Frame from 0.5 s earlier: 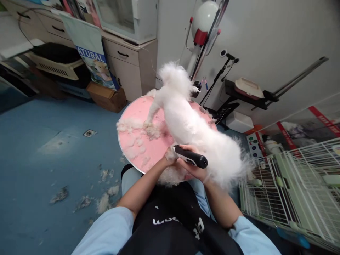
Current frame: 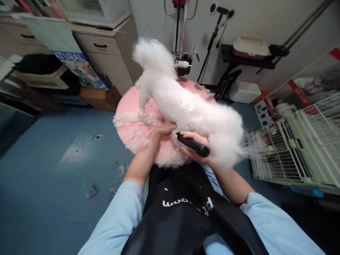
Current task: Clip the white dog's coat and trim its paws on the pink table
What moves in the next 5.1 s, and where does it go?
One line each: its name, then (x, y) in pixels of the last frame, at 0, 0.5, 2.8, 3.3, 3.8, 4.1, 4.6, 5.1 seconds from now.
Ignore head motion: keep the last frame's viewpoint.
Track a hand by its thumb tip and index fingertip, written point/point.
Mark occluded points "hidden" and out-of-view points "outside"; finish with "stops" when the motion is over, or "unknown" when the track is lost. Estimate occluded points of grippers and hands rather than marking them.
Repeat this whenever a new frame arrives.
black and white electric clipper: (193, 145) (253, 124) (182, 114) (165, 136) (175, 113) (177, 106) (175, 107) (159, 116)
fluffy white dog: (189, 110) hidden (197, 100) (196, 101) (196, 97) (196, 94) (196, 93) (193, 97)
right hand: (180, 148)/(179, 137) (224, 124)/(229, 115) (177, 133)/(177, 127) (169, 141)/(170, 133) (171, 117)/(175, 112) (173, 112)/(177, 106) (169, 113)/(175, 108) (159, 130)/(161, 122)

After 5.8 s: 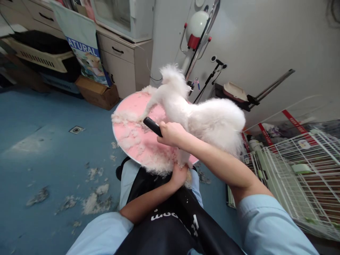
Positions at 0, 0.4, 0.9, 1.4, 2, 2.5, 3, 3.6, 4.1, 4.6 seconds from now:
black and white electric clipper: (156, 129) (165, 129) (176, 152) (190, 156) (209, 136) (209, 144) (200, 145) (192, 164) (198, 161) (212, 157)
fluffy white dog: (193, 117) (193, 118) (193, 119) (198, 117) (202, 112) (199, 112) (199, 113) (200, 114) (202, 114) (205, 118)
right hand: (160, 141)/(161, 133) (163, 144)/(166, 136) (178, 158)/(178, 150) (189, 166)/(188, 159) (198, 144)/(199, 139) (196, 148)/(198, 142) (196, 156)/(197, 153) (194, 173)/(193, 167) (194, 167)/(191, 160) (202, 163)/(201, 157)

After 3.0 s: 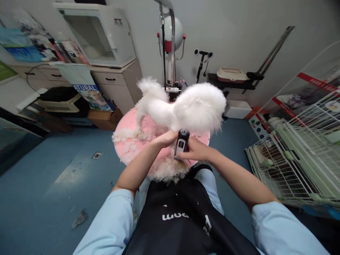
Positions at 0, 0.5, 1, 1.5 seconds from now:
black and white electric clipper: (182, 144) (178, 165) (185, 160) (198, 153)
left hand: (186, 133)/(184, 137) (183, 133)/(182, 137) (180, 134)/(181, 139) (180, 140)/(180, 146)
right hand: (179, 156)/(180, 152) (181, 173)/(180, 168) (182, 168)/(178, 161) (188, 162)/(185, 155)

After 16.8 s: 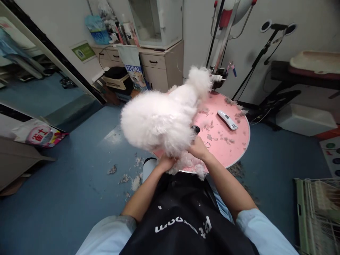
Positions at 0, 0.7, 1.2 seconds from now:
black and white electric clipper: (195, 131) (203, 119) (187, 145)
left hand: (177, 158)/(177, 153) (179, 163)/(178, 156) (182, 163)/(180, 153)
right hand: (183, 145)/(183, 144) (189, 132)/(190, 134) (185, 134)/(190, 137)

